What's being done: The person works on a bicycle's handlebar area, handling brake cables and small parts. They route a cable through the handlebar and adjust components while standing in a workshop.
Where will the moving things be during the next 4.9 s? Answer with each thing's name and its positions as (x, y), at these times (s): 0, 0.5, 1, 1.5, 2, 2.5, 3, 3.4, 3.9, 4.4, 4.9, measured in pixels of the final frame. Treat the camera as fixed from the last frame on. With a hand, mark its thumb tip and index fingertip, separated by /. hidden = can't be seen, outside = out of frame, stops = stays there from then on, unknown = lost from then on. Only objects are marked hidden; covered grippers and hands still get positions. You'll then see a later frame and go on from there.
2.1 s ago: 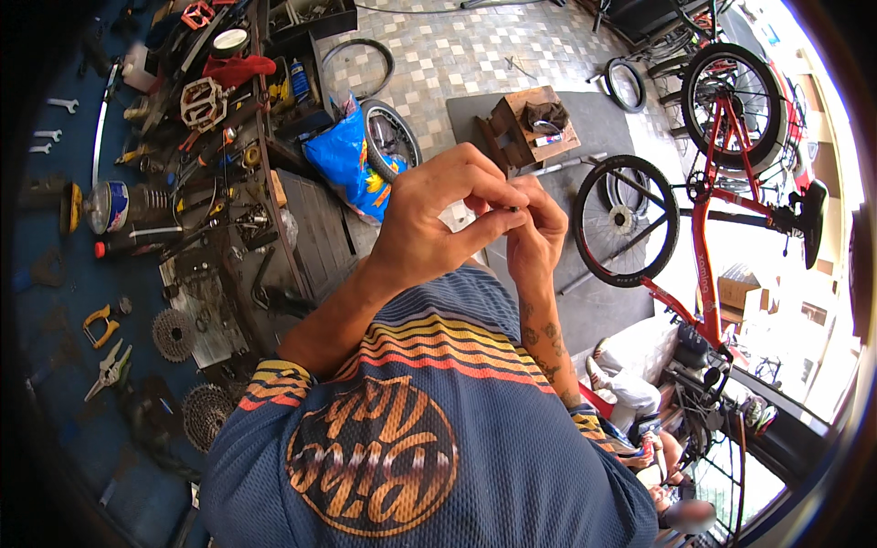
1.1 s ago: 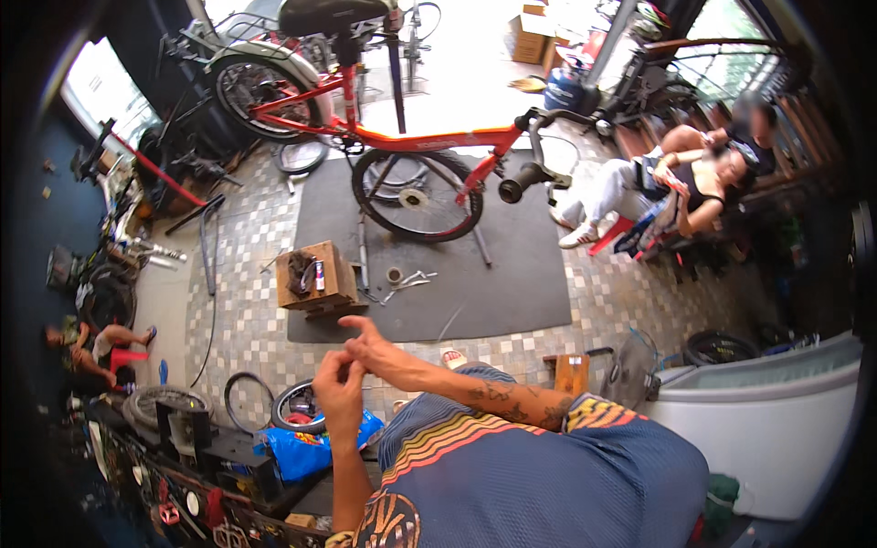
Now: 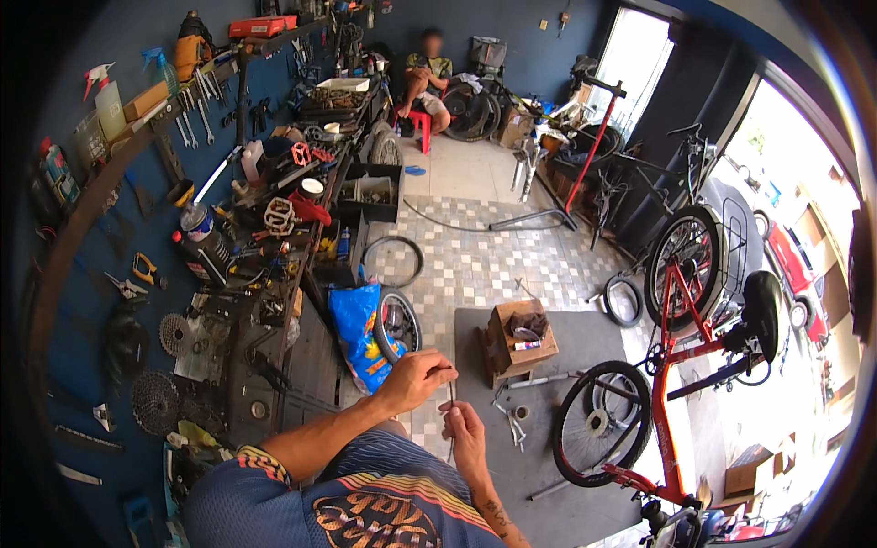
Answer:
black brake cable housing: (452, 395) (415, 335) (386, 326) (412, 366) (435, 401) (441, 409) (432, 411) (434, 403) (435, 382) (435, 372) (443, 414)
thin steel brake wire: hidden hidden hidden hidden hidden hidden hidden hidden (423, 358) (407, 330) hidden
left hand: (454, 373)/(448, 372) (407, 312)/(415, 321) (322, 283)/(335, 291) (390, 371)/(394, 374) (395, 387)/(408, 392) (424, 390)/(436, 397) (415, 394)/(427, 400) (421, 387)/(432, 392) (424, 367)/(434, 372) (382, 270)/(386, 273) (437, 407)/(440, 409)
right hand: (453, 407)/(440, 408) (419, 344)/(417, 341) (434, 343)/(435, 348) (507, 396)/(505, 401) (534, 424)/(518, 422) (448, 419)/(447, 422) (441, 417)/(438, 424) (443, 405)/(442, 411) (443, 387)/(442, 393) (446, 385)/(445, 383) (442, 424)/(443, 422)

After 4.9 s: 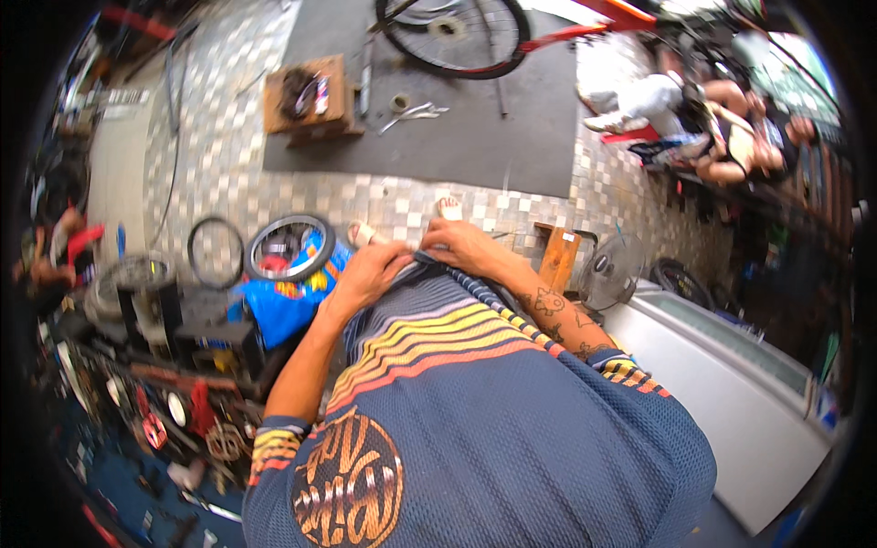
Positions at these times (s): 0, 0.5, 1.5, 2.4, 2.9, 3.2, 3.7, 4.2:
black brake cable housing: (417, 252) (522, 199) (613, 128) (592, 98) (611, 67) (616, 64) (627, 56) (627, 72)
thin steel brake wire: hidden hidden (510, 187) (583, 171) (564, 144) (586, 138) (615, 132) (649, 125)
left hand: (409, 263)/(410, 255) (513, 209)/(513, 210) (474, 223)/(480, 226) (561, 161)/(555, 166) (527, 149)/(523, 151) (539, 147)/(530, 157) (705, 152)/(694, 114) (667, 150)/(659, 124)
right hand: (429, 255)/(425, 250) (545, 177)/(520, 180) (636, 123)/(623, 129) (629, 91)/(618, 94) (649, 60)/(632, 62) (652, 57)/(637, 60) (657, 53)/(641, 56) (651, 70)/(639, 67)

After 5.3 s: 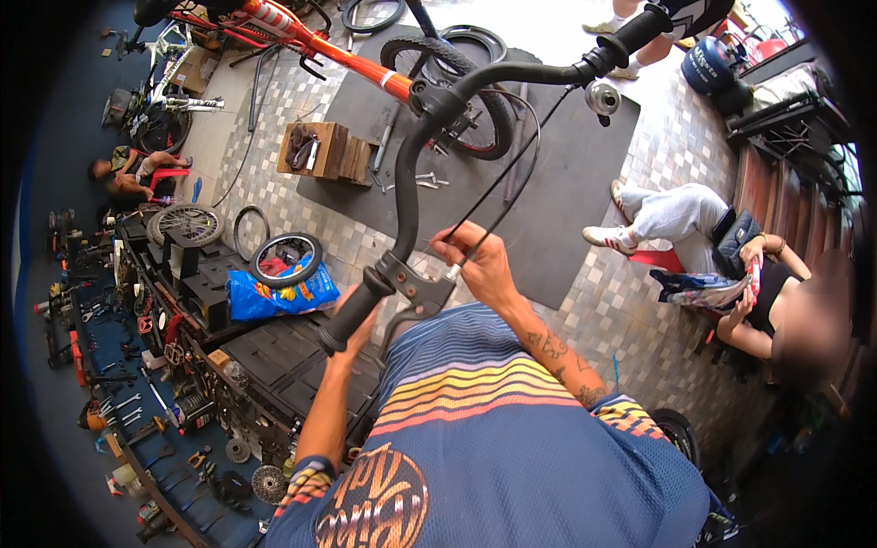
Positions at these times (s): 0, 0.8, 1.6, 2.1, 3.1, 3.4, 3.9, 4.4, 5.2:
black brake cable housing: (510, 164) (500, 211) (501, 196) (501, 196) (501, 196) (501, 196) (501, 196) (501, 196) hidden
thin steel brake wire: hidden (236, 285) (386, 289) (354, 252) (378, 286) (332, 213) (431, 219) (371, 250) (380, 242)
left hand: (380, 301)/(378, 292) (240, 352)/(242, 338) (272, 373)/(272, 363) (361, 290)/(363, 286) (396, 311)/(386, 292) (352, 268)/(362, 267) (277, 288)/(289, 278) (334, 266)/(336, 256) (394, 307)/(401, 302)
right hand: (438, 248)/(437, 243) (440, 309)/(427, 287) (413, 232)/(415, 227) (375, 284)/(367, 278) (396, 302)/(389, 299) (407, 282)/(396, 280) (512, 187)/(509, 178) (432, 236)/(428, 231) (498, 150)/(491, 133)

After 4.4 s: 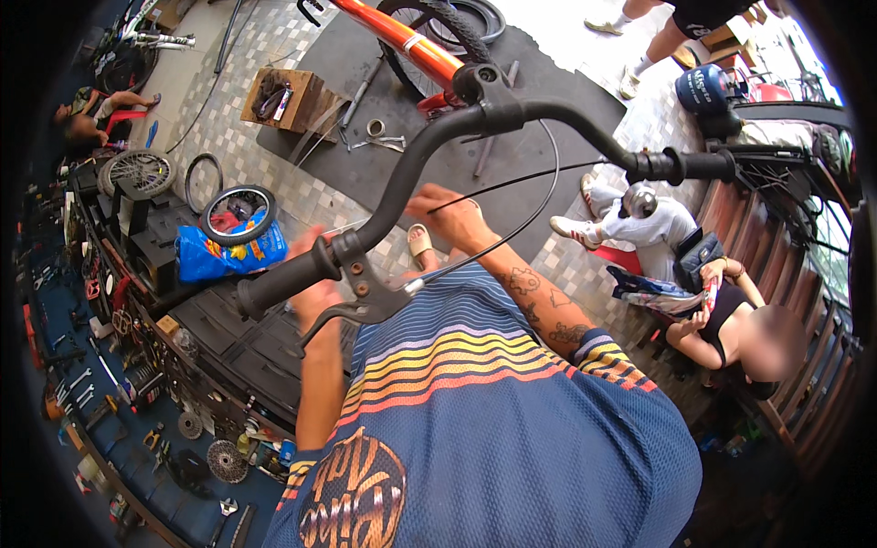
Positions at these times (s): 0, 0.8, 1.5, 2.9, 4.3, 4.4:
black brake cable housing: (514, 181) hidden hidden hidden (528, 173) (535, 170)
thin steel brake wire: (349, 225) (371, 223) (516, 165) (466, 171) (447, 155) (452, 145)
left hand: (307, 240)/(310, 227) (372, 291)/(381, 285) (366, 279)/(380, 277) (277, 316)/(278, 303) (455, 217)/(453, 203) (450, 220)/(454, 211)
right hand: (416, 215)/(412, 210) (514, 144)/(514, 126) (502, 134)/(497, 116) (471, 143)/(477, 119) (470, 179)/(491, 154) (470, 154)/(493, 123)

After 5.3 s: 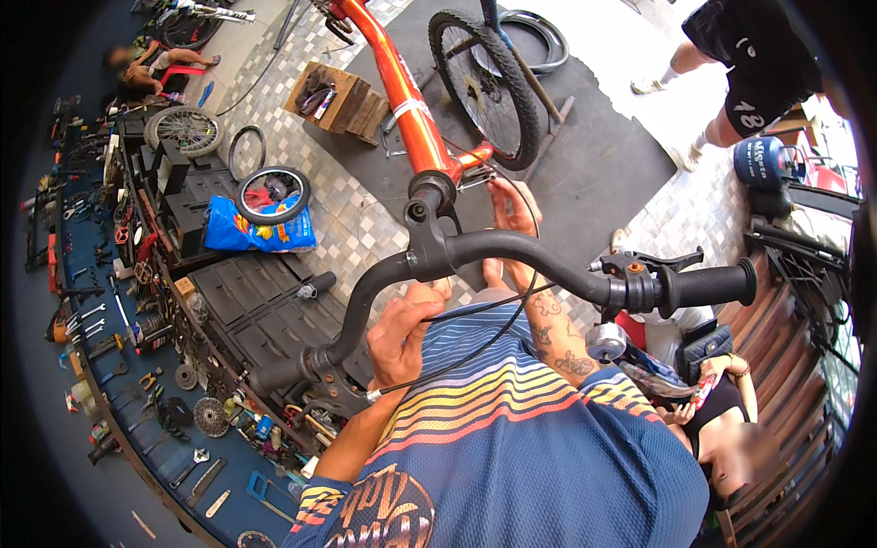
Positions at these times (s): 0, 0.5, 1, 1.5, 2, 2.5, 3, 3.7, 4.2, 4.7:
black brake cable housing: (491, 306) (492, 297) (489, 283) (465, 294) (449, 270) (457, 287) (418, 267) (474, 282) (537, 248) (559, 220)
thin steel brake wire: hidden hidden hidden hidden hidden (532, 234) (548, 254) (512, 304) (484, 339) (467, 335)
black handlebar of the red bicycle: (432, 256) (463, 241) (458, 232) (415, 252) (394, 272) (385, 276) (357, 252) (432, 164) (501, 158) (518, 156)
left hand: (431, 317)/(432, 305) (429, 300)/(434, 285) (429, 272)/(424, 263) (438, 226)/(444, 208) (469, 225)/(466, 203) (470, 203)/(470, 194) (448, 232)/(434, 201) (468, 223)/(470, 198) (517, 209)/(527, 187) (526, 198)/(534, 178)
right hand: (492, 189)/(496, 176) (492, 205)/(514, 178) (522, 182)/(519, 171) (489, 190)/(493, 170) (483, 183)/(490, 172) (483, 183)/(488, 177) (476, 191)/(482, 168) (493, 172)/(496, 165) (665, 364)/(672, 320) (730, 262)/(754, 237)

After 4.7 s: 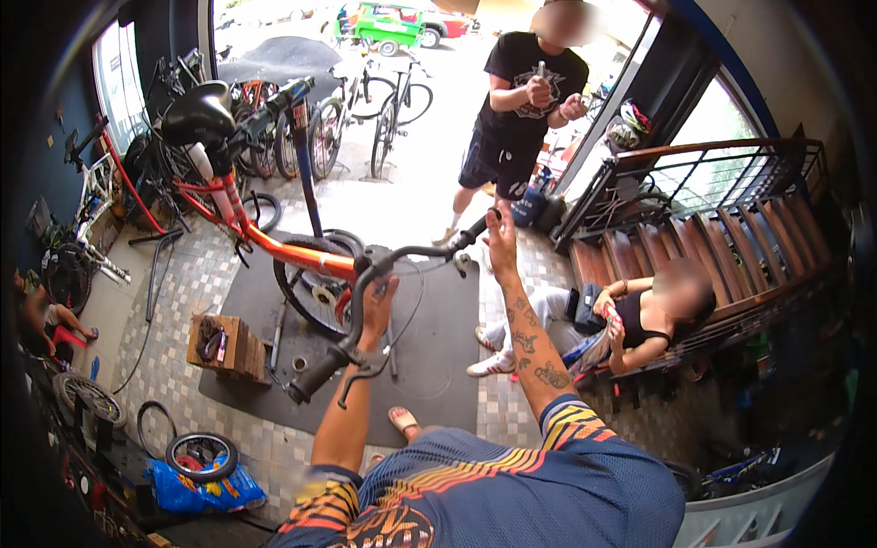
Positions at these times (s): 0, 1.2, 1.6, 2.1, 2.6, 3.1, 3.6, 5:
black brake cable housing: (415, 270) (418, 277) (418, 293) (403, 295) stops
thin steel brake wire: (428, 393) (426, 342) (433, 338) (433, 344) (433, 348) (425, 347) (423, 357) (351, 387)
black handlebar of the red bicycle: (380, 266) (367, 276) (365, 277) (366, 276) (366, 276) (366, 293) (371, 265) (366, 281)
left hand: (396, 281)/(393, 272) (398, 283)/(395, 287) (406, 306)/(393, 298) (367, 359)/(366, 357) (378, 315)/(367, 315) (341, 320)/(328, 308) (353, 344)/(342, 333) (351, 431)/(360, 435)
right hand: (490, 215)/(500, 204) (488, 224)/(494, 223) (488, 229)/(495, 224) (390, 312)/(396, 291) (376, 331)/(373, 327) (528, 261)/(500, 257) (529, 256)/(485, 250) (349, 414)/(341, 428)

